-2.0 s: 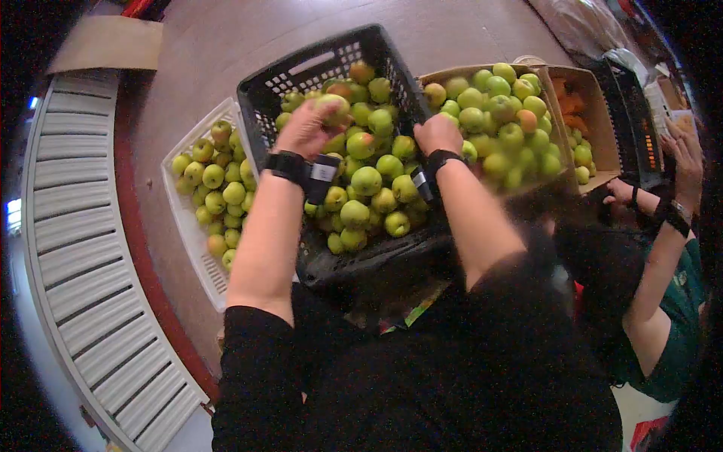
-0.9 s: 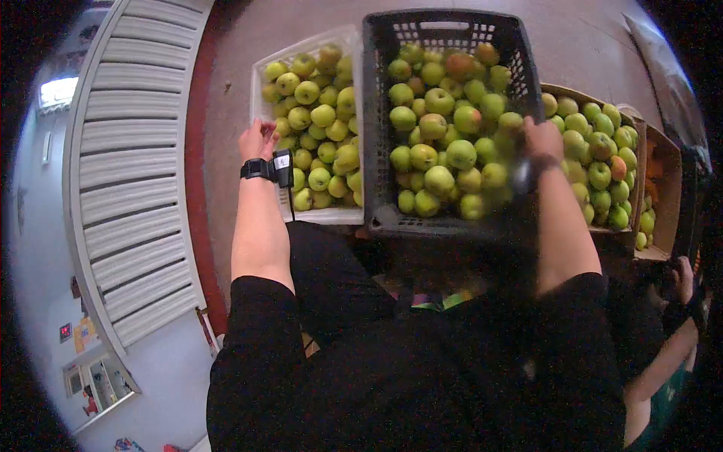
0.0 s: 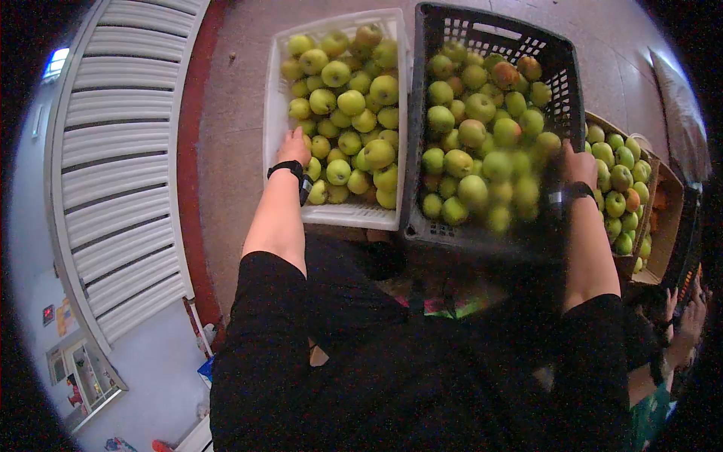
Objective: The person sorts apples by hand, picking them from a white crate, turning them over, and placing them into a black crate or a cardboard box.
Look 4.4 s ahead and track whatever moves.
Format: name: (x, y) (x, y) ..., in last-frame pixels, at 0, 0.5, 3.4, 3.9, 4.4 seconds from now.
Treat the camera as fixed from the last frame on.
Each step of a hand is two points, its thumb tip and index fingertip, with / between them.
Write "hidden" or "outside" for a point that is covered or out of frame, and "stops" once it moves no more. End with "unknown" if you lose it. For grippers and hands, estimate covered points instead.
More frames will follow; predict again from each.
green apple with an orange blush: (327, 121) (317, 95) hidden hidden hidden
left hand: (300, 148)/(298, 130) (298, 98)/(317, 86) unknown

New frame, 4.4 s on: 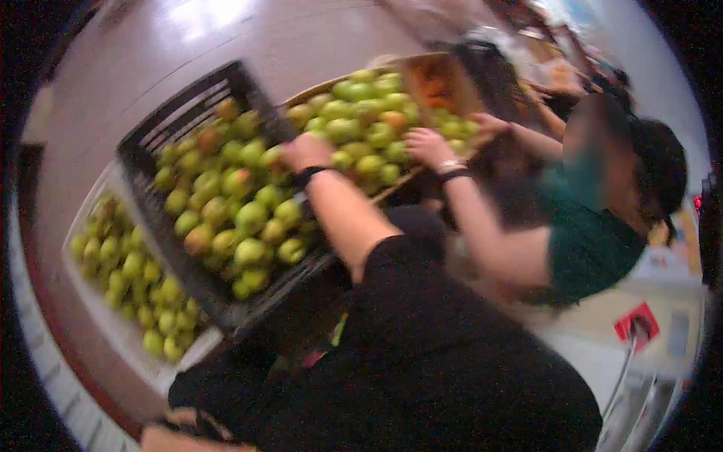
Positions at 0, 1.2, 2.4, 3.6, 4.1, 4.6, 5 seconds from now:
green apple with an orange blush: hidden (137, 277) (185, 231) hidden (228, 286) stops
left hand: outside (121, 284)/(131, 267) (177, 232)/(185, 217) (229, 279)/(234, 269) (132, 236)/(134, 240) (79, 282)/(79, 284) (90, 256)/(80, 251)

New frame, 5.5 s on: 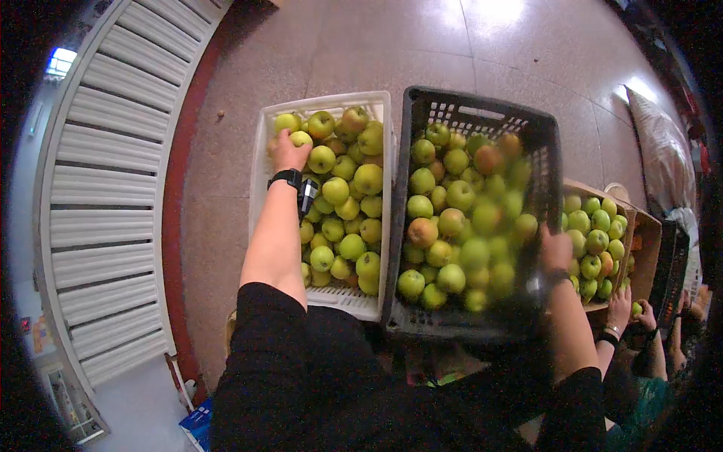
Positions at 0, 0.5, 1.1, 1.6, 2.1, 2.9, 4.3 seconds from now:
large yellow-green apple: (299, 142) (329, 179) (434, 229) (456, 244) (449, 246) (452, 235) (457, 247)
left hand: (307, 145)/(288, 131) (301, 169)/(329, 151) (426, 234)/(428, 200) (447, 236)/(461, 218) (431, 229)/(459, 221) (467, 259)/(443, 208) (459, 268)/(446, 218)

